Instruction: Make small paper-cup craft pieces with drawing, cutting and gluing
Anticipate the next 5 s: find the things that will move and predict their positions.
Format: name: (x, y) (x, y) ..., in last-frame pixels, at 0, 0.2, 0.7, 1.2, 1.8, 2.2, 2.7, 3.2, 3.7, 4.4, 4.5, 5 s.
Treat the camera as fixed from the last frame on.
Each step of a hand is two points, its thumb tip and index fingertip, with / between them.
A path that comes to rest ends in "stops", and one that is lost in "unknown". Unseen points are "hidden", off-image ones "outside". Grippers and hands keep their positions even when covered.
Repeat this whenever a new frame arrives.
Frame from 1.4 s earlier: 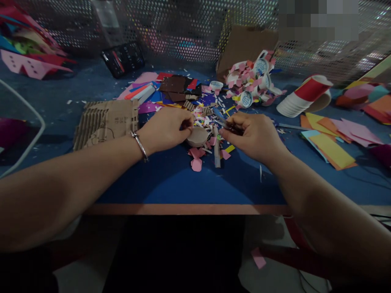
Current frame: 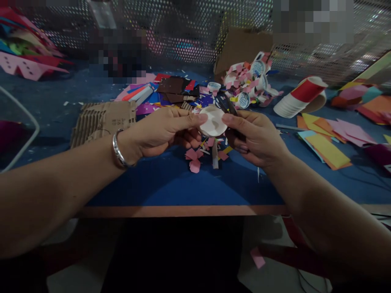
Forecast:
white paper cup bottom: (213, 120) (212, 121) (205, 104) (203, 109) (200, 115) (200, 118) (199, 116) (202, 118) (203, 117) (198, 131) (199, 137) (198, 145)
white paper cup bottom: (213, 122) (213, 122) (206, 106) (205, 111) (202, 116) (202, 118) (201, 117) (204, 119) (204, 118) (199, 132) (200, 139) (198, 148)
small metal scissors: (226, 106) (226, 106) (227, 110) (215, 124) (212, 127) (212, 129) (215, 125) (215, 124) (216, 123) (221, 122) (223, 128) (224, 134)
left hand: (207, 116)/(201, 132) (209, 119)/(200, 129) (203, 120)/(191, 121) (205, 124)/(190, 123) (195, 129)/(191, 129) (195, 131)/(190, 132) (191, 129)/(189, 129) (192, 130)/(194, 133) (193, 129)/(195, 133) (195, 128)/(191, 129) (197, 132)/(196, 136) (203, 142)/(202, 148)
right hand: (215, 115)/(225, 127) (214, 116)/(224, 127) (223, 105)/(223, 129) (212, 118)/(226, 146) (209, 125)/(218, 147) (207, 130)/(227, 152) (213, 123)/(216, 144) (214, 122)/(216, 145) (215, 121)/(218, 145) (215, 125)/(221, 137) (206, 135)/(219, 138) (201, 143)/(215, 146)

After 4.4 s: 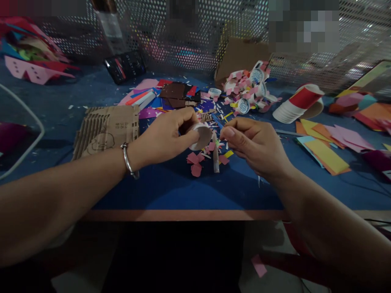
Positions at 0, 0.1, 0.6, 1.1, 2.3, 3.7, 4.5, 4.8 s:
white paper cup bottom: (200, 136) (201, 142) (199, 150) (202, 145) (204, 131) (204, 132) (203, 137) (205, 142)
white paper cup bottom: (201, 138) (202, 144) (200, 153) (202, 150) (205, 133) (204, 132) (203, 139) (205, 143)
small metal scissors: (222, 128) (224, 133) (225, 140) (227, 136) (220, 137) (224, 129) (225, 134) (225, 135)
left hand: (197, 133)/(193, 134) (199, 137)/(198, 141) (205, 147)/(203, 153) (217, 152)/(211, 152) (218, 142)/(211, 138) (222, 137)/(204, 130) (211, 143)/(199, 126) (218, 148)/(205, 138)
right hand: (218, 131)/(223, 143) (209, 141)/(220, 143) (204, 148)/(217, 151) (213, 152)/(222, 154) (210, 148)/(220, 147) (215, 134)/(225, 143) (207, 149)/(215, 135) (208, 150)/(214, 140)

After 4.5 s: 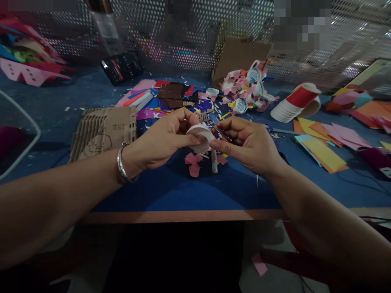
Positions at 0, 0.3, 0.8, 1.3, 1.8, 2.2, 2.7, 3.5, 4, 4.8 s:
white paper cup bottom: (200, 138) (202, 142) (201, 149) (200, 133) (195, 116) (201, 119) (202, 120) (197, 121) (200, 126) (197, 126)
white paper cup bottom: (200, 139) (203, 143) (202, 152) (202, 137) (198, 116) (204, 120) (205, 121) (200, 122) (203, 127) (198, 128)
small metal scissors: (222, 133) (222, 135) (222, 143) (226, 123) (214, 130) (213, 134) (212, 134) (212, 135) (216, 133) (217, 130)
left hand: (208, 143)/(196, 127) (215, 149)/(202, 138) (202, 163)/(200, 148) (202, 153)/(189, 138) (201, 134)/(188, 129) (203, 136)/(188, 132) (206, 137)/(190, 134) (199, 138)/(189, 129) (197, 141)/(193, 135) (195, 140)/(194, 126)
right hand: (204, 149)/(213, 135) (205, 150)/(212, 140) (203, 162)/(211, 149) (215, 142)/(218, 131) (213, 137)/(209, 136) (207, 144)/(210, 142) (207, 141)/(213, 148) (206, 143)/(209, 146) (210, 142)/(215, 145) (215, 134)/(220, 146)

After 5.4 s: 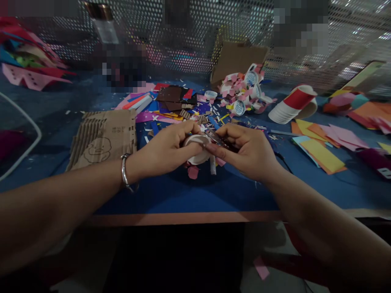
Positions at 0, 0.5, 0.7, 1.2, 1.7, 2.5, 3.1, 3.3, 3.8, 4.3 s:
white paper cup bottom: (197, 145) (198, 153) (201, 146) (199, 130) (200, 138) (199, 142) (197, 135) (197, 133) (198, 131) (201, 129)
white paper cup bottom: (198, 148) (198, 155) (201, 149) (199, 132) (201, 139) (199, 144) (196, 136) (197, 134) (198, 132) (201, 131)
small metal scissors: (219, 140) (224, 139) (226, 131) (217, 135) (215, 142) (215, 140) (224, 129) (221, 128) stops
left hand: (203, 147)/(199, 146) (211, 155)/(204, 156) (212, 152)/(204, 149) (207, 140)/(202, 136) (216, 147)/(198, 148) (208, 149)/(197, 146) (210, 138)/(195, 134) (206, 136)/(199, 130) (206, 134)/(199, 129) (204, 140)/(193, 128)
right hand: (200, 151)/(213, 147) (204, 153)/(214, 153) (210, 145)/(218, 146) (207, 147)/(216, 146) (205, 152)/(218, 153) (204, 149)/(220, 156) (221, 122)/(230, 139) (216, 125)/(228, 142) (213, 127)/(223, 142) (211, 136)/(223, 141)

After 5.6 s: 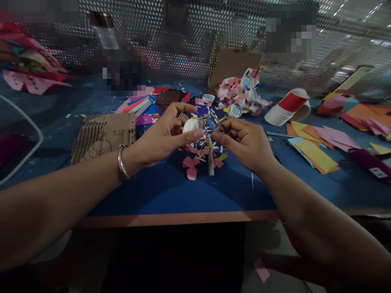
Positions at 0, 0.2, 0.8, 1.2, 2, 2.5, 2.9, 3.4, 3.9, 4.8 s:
white paper cup bottom: (191, 128) (196, 137) (199, 141) (179, 127) (179, 152) stops
white paper cup bottom: (193, 130) (201, 137) (205, 142) (204, 141) (197, 151) (202, 151) (200, 152) hidden hidden hidden
small metal scissors: (222, 128) (221, 132) (223, 133) (222, 136) (223, 139) (223, 143) (228, 142) (236, 151) hidden hidden
left hand: (209, 135)/(195, 116) (213, 155)/(205, 126) (216, 159)/(204, 133) (191, 130)/(189, 115) (183, 133)/(186, 127) (198, 157)/(198, 160) (195, 157)/(192, 159) (197, 155)/(192, 160) (196, 145)/(192, 151) (198, 151)/(194, 157)
right hand: (206, 135)/(220, 140) (203, 138)/(217, 142) (209, 139)/(223, 144) (213, 141)/(218, 144) (213, 144)/(223, 146) (216, 148)/(229, 150) (219, 147)/(229, 149) (228, 156)/(235, 153) (217, 160)/(227, 163) (213, 166)/(221, 171)

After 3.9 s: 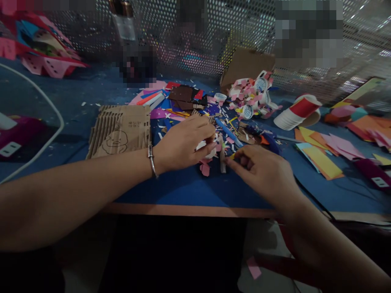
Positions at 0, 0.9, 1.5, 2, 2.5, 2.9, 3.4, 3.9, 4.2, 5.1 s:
thin rolled paper tube: (222, 158) (222, 155) (227, 146) (224, 148) (224, 147) (226, 138) (222, 140) (222, 136) (230, 132) (224, 149)
left hand: (213, 142)/(209, 147) (213, 148)/(208, 153) (214, 145)/(211, 148) (220, 132)/(217, 138) (224, 140)/(219, 139) (238, 132)/(224, 134) (230, 139)/(216, 146) (220, 141)/(212, 149) (218, 138)/(213, 145) (187, 107)/(177, 114)
right hand: (229, 158)/(238, 162) (225, 164)/(233, 169) (229, 159)/(237, 163) (227, 160)/(233, 163) (229, 161)/(231, 163) (229, 160)/(232, 160) (229, 159)/(231, 160) (230, 159)/(231, 161) (232, 157)/(234, 162) (227, 156)/(240, 172)

